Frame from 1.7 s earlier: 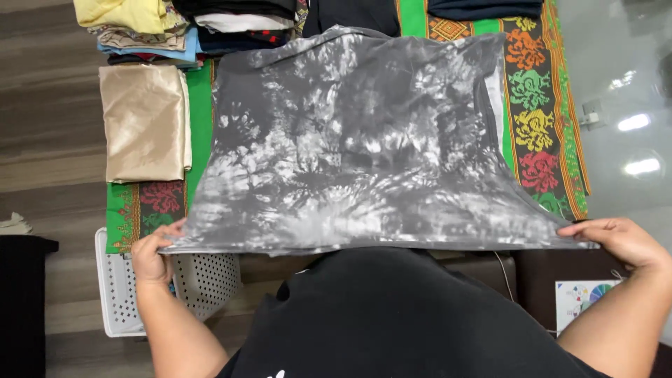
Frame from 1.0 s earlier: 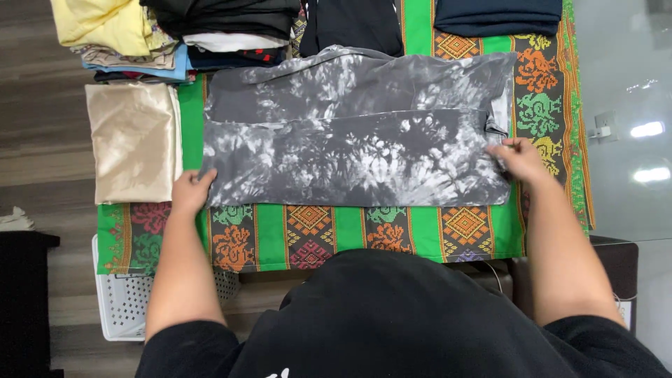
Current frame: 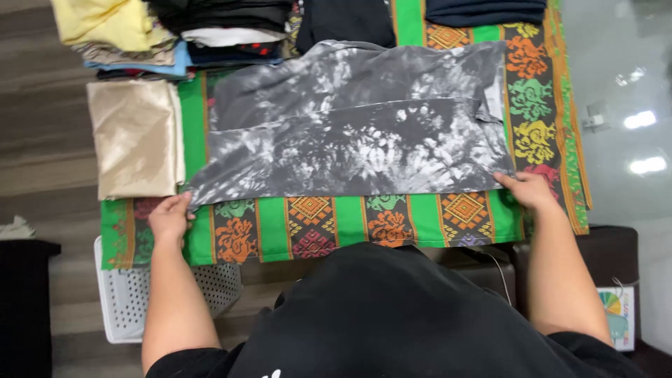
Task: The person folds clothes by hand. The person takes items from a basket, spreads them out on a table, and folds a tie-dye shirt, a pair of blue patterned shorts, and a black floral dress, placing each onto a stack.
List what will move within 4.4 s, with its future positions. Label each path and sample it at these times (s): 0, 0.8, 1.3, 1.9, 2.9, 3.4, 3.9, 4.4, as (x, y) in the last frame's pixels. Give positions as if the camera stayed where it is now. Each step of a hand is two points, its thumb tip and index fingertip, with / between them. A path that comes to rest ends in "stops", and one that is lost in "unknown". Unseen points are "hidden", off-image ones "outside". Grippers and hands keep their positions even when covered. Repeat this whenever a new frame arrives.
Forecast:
gray tie-dye shirt: (357, 124) (366, 169) (369, 176) (363, 179) (372, 166) (372, 157) (374, 195) (378, 198)
left hand: (189, 193)/(185, 196) (186, 243)/(180, 237) (213, 224)/(205, 216) (226, 152)/(208, 151) (217, 92)/(212, 100) (219, 94)/(217, 99) (200, 192)/(200, 183) (211, 227)/(215, 222)
right hand: (496, 176)/(508, 179) (528, 215)/(540, 220) (499, 217)/(516, 202) (489, 137)/(508, 137) (521, 65)/(522, 79) (534, 69)/(532, 75) (562, 164)/(558, 167) (534, 210)/(540, 203)

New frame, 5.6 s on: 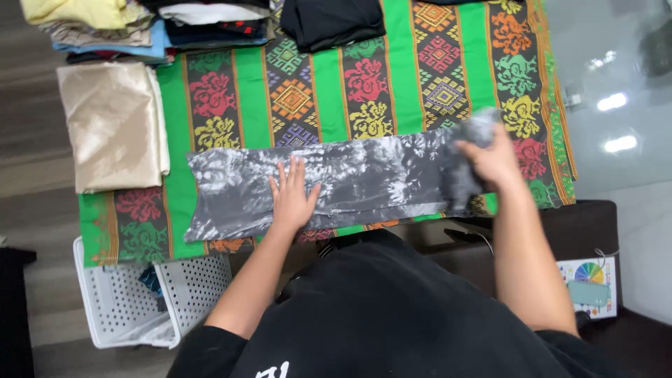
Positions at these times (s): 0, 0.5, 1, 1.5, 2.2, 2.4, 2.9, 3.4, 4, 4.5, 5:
gray tie-dye shirt: (346, 183) (288, 211) (327, 199) (299, 194) (250, 204) (218, 205) (228, 207) (210, 192) (319, 189) (333, 177) outside
left hand: (318, 184)/(300, 162) (269, 203)/(264, 189) (400, 193)/(389, 151) (332, 202)/(319, 170) (261, 199)/(261, 176) (202, 197)/(185, 179) (236, 193)/(214, 173) (225, 191)/(223, 184) (278, 185)/(274, 180) (324, 196)/(324, 184) outside
right hand: (455, 145)/(473, 127) (360, 178)/(364, 159) (444, 142)/(431, 143) (383, 168)/(403, 147) (299, 172)/(294, 137) (276, 183)/(275, 150) (269, 209)/(282, 148) (231, 188)/(226, 164) (347, 218)/(345, 204) (359, 188)/(360, 186) outside

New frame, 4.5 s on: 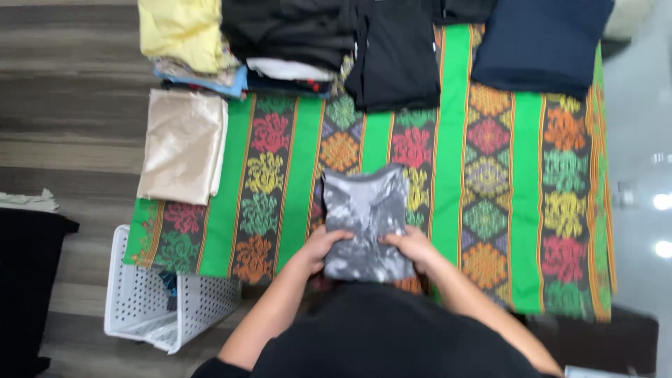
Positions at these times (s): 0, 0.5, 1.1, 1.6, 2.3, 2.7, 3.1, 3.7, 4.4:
gray tie-dye shirt: (365, 223) outside outside outside stops
dark shorts with blue pattern: (169, 281) (169, 281) (169, 281) (169, 281) (169, 281) (169, 281) (169, 281) (169, 281) (114, 320)
left hand: (349, 236)/(351, 225) outside outside (184, 118)/(167, 99) (134, 306)/(129, 297) outside/(65, 372) outside (117, 375)/(117, 369) (112, 373)/(110, 365)
right hand: (383, 235)/(383, 233) outside outside (303, 118)/(308, 102) (214, 220)/(215, 218) (106, 314)/(108, 308) (85, 343)/(90, 338) (174, 318)/(174, 315) (146, 313)/(147, 316)

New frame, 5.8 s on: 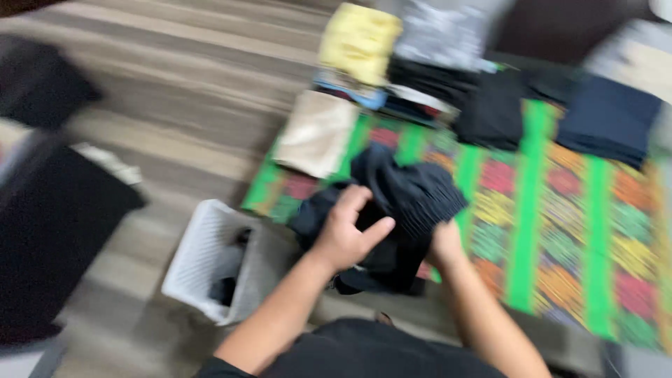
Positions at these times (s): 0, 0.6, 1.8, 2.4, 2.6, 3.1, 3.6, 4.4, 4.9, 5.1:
dark shorts with blue pattern: (383, 220) (479, 228) (437, 214) (461, 198) (468, 198) (453, 201) (439, 203) (477, 170) (544, 119) (589, 147)
left hand: (388, 222)/(373, 196) (448, 183)/(443, 188) (425, 164)/(425, 163) (460, 170)/(447, 149) (466, 168)/(462, 150) (452, 194)/(431, 186) (420, 169)/(402, 169) (463, 102)/(460, 80) (512, 58)/(505, 49) (545, 76)/(541, 59)
right hand: (417, 214)/(416, 192) (580, 174)/(583, 161) (440, 169)/(442, 178) (476, 168)/(474, 154) (480, 176)/(477, 164) (472, 186)/(469, 179) (484, 188)/(481, 176) (589, 175)/(599, 166) (662, 146)/outside outside

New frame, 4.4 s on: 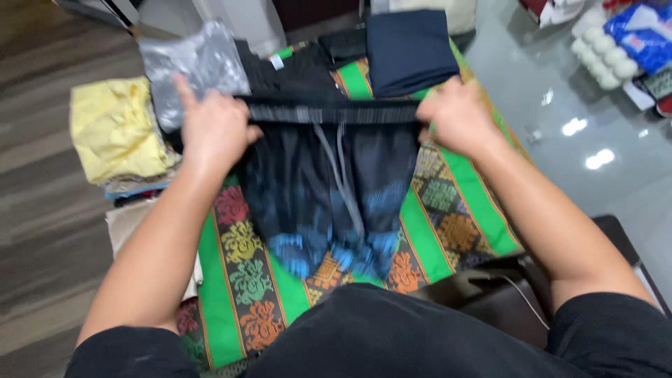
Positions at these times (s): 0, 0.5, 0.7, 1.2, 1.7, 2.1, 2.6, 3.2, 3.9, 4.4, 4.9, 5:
dark shorts with blue pattern: (331, 184) (346, 107) (402, 123) (458, 157) (354, 190) (337, 198) (344, 192) (345, 206) (344, 200) (350, 206) (339, 211) (341, 215)
left hand: (256, 137)/(234, 116) (241, 93)/(220, 92) (275, 119)/(252, 106) (390, 200)/(382, 180) (307, 271)/(283, 261) (293, 302)/(305, 275) (291, 246)/(284, 236) (262, 238)/(269, 233) (290, 233)/(280, 230) (303, 236)/(286, 240) (283, 245)/(272, 244) (284, 248)/(274, 245)
right hand: (429, 133)/(432, 119) (467, 82)/(478, 71) (541, 81)/(560, 66) (526, 8)/(532, 4) (275, 213)/(262, 185) (329, 282)/(324, 241) (409, 262)/(405, 240) (442, 171)/(435, 166) (412, 197)/(404, 192) (410, 189)/(424, 175) (320, 223)/(307, 205) (318, 204)/(309, 185)

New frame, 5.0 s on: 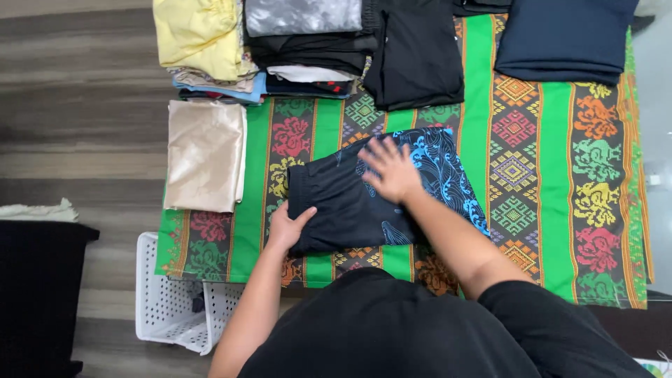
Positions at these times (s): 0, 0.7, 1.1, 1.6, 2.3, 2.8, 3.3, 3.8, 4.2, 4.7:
dark shorts with blue pattern: (383, 194) (388, 195) (415, 190) (418, 186) (602, 50) outside outside hidden hidden hidden
left hand: (314, 210)/(305, 202) (322, 207)/(310, 195) (421, 218)/(412, 178) (393, 210)/(391, 204) (606, 32)/outside (578, 33)/(556, 16) (434, 160)/(433, 150) (282, 304)/(277, 295) outside outside
right hand: (365, 176)/(362, 152) (356, 230)/(354, 202) (489, 185)/(448, 187) (446, 214)/(476, 219) outside outside/(671, 35) (472, 154)/(466, 153) (344, 220)/(341, 219) (235, 331)/(233, 327) (185, 312)/(186, 303)

